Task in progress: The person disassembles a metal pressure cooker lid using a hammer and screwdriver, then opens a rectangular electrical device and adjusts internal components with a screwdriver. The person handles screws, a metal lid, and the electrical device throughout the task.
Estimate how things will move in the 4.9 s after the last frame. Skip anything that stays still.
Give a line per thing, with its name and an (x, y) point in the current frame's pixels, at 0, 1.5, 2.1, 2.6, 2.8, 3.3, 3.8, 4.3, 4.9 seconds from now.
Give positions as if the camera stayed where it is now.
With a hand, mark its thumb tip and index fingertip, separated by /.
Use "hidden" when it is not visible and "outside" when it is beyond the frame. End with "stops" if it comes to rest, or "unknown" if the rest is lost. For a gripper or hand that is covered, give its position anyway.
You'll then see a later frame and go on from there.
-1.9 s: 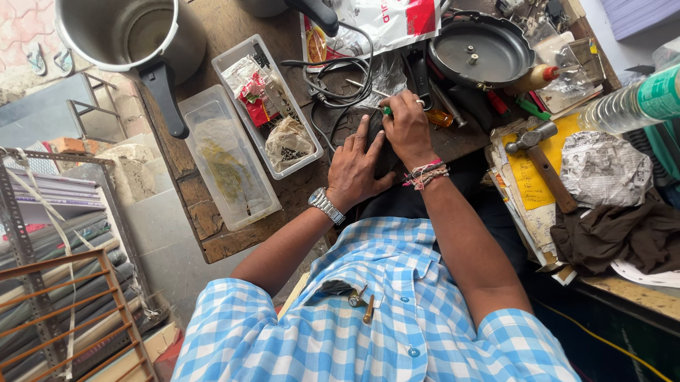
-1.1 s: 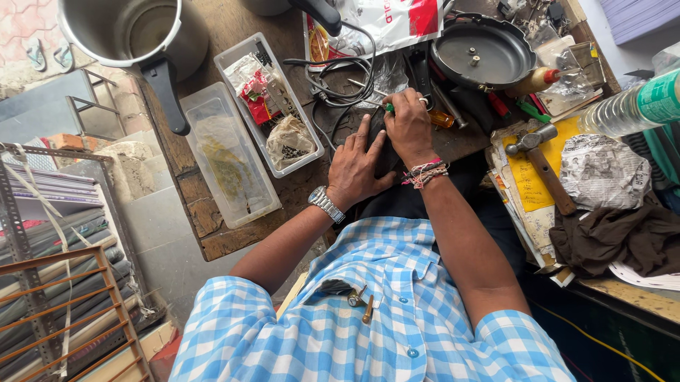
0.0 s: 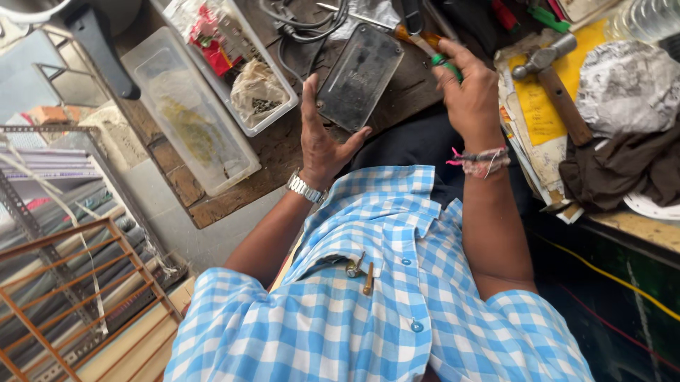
small green-handled screwdriver: (443, 64) (340, 84) hidden hidden hidden hidden (336, 85) (332, 93) (329, 94)
rectangular electrical device with cord: (358, 81) (367, 73) (371, 70) (373, 70) (372, 73) (367, 77) stops
right hand: (437, 68)/(444, 46) (326, 88)/(348, 79) (321, 91)/(324, 80) (324, 94)/(328, 79) (325, 86)/(333, 73) (325, 84)/(337, 72) (328, 92)/(341, 78) (330, 102)/(338, 90) (329, 103)/(334, 90)

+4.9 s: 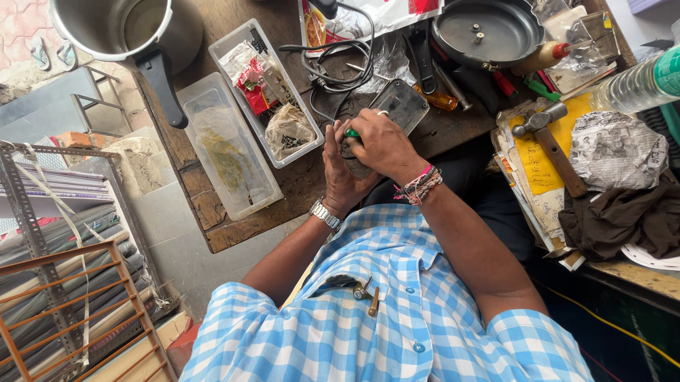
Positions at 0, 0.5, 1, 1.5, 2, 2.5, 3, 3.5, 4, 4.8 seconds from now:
small green-handled screwdriver: (351, 134) (354, 132) (352, 133) (355, 133) (352, 137) (352, 140) (354, 138) (352, 142) (349, 143) (439, 104)
left hand: (387, 170)/(329, 128) (386, 169)/(330, 127) (386, 169)/(329, 127) (386, 168)/(329, 127) (387, 170)/(328, 128) (388, 171)/(328, 131) (388, 172)/(329, 131) (387, 172)/(328, 130) (388, 174)/(329, 132) (383, 154)/(351, 117)
right hand: (350, 142)/(355, 131) (349, 140)/(359, 131) (348, 140)/(356, 130) (346, 140)/(358, 132) (346, 141)/(353, 132) (348, 145)/(352, 135) (348, 143)/(355, 132) (347, 143)/(354, 134) (350, 143)/(349, 134) (424, 105)/(428, 99)

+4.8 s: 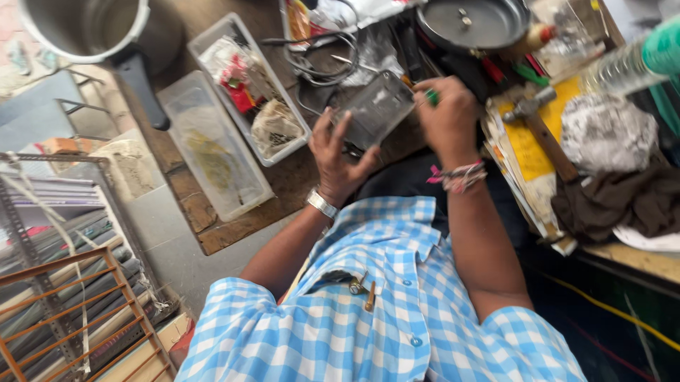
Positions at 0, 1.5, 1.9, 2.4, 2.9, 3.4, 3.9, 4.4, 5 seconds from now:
small green-handled screwdriver: (431, 97) (461, 113) (460, 112) (459, 114) (459, 113) (459, 114) (461, 113) (462, 115) (450, 126)
dark metal cover plate: (375, 110) (310, 62) stops
white insulating sheet: hidden (379, 134) (378, 132) (374, 130) (376, 124) (361, 102) (345, 79) (326, 52) (326, 52)
left hand: (377, 149)/(343, 113) (366, 147)/(380, 98) (356, 141)/(383, 95) (359, 126)/(379, 106) (362, 115)/(378, 101) (307, 54)/(302, 48) (342, 89)/(340, 78) (353, 114)/(344, 112) (366, 108)/(353, 93)
right hand: (416, 98)/(421, 92) (447, 114)/(452, 111) (445, 116)/(452, 113) (445, 117)/(451, 114) (445, 115)/(453, 113) (444, 117)/(452, 113) (446, 116)/(454, 113) (446, 116)/(454, 113) (431, 119)/(438, 121)

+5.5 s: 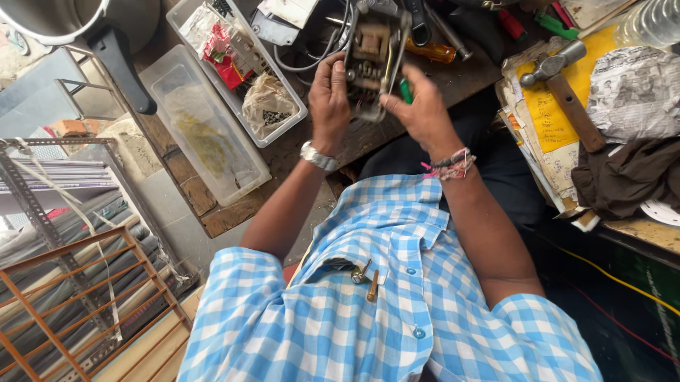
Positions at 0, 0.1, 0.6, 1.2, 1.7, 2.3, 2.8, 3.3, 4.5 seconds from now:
small green-handled screwdriver: (405, 90) (409, 81) (417, 75) (414, 79) (426, 70) (433, 63) (433, 58) (423, 60) (422, 66)
rectangular electrical device with cord: (374, 62) (373, 56) (377, 40) (380, 44) stops
left hand: (341, 67)/(349, 57) (346, 67)/(346, 51) (374, 84)/(346, 39) (377, 88)/(350, 41) (376, 90)/(346, 48) (370, 82)/(343, 45) (381, 89)/(343, 47) stops
right hand: (382, 100)/(391, 75) (383, 89)/(398, 53) (390, 76)/(402, 41) (391, 77)/(397, 70) (410, 72)/(415, 63) (435, 59)/(443, 43) (438, 57)/(441, 43) (426, 58)/(429, 47) (427, 63)/(429, 56)

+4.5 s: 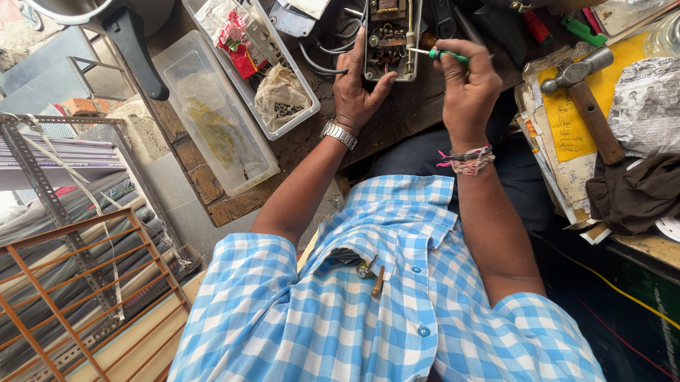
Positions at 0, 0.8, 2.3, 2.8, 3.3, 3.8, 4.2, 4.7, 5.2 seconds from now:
small green-handled screwdriver: (438, 54) (401, 23) hidden hidden hidden hidden hidden hidden hidden
rectangular electrical device with cord: (392, 32) (387, 31) (383, 32) (382, 42) (384, 48) (380, 51) (387, 32) (384, 27) (389, 22)
right hand: (444, 51)/(447, 44) (390, 20)/(395, 2) (377, 28)/(392, 27) (370, 34)/(394, 23) (383, 30)/(385, 23) (369, 39)/(373, 11) outside outside (415, 106)/(402, 109)

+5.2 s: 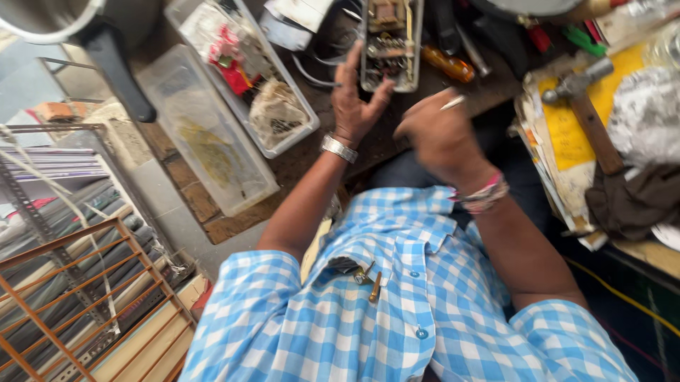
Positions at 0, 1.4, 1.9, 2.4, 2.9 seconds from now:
large orange-handled screwdriver: (437, 58) (492, 79) (450, 39) (384, 24) (381, 23)
right hand: (418, 127)/(405, 130) (515, 81)/(547, 64) (453, 29)/outside (392, 18)/outside (388, 16)/outside

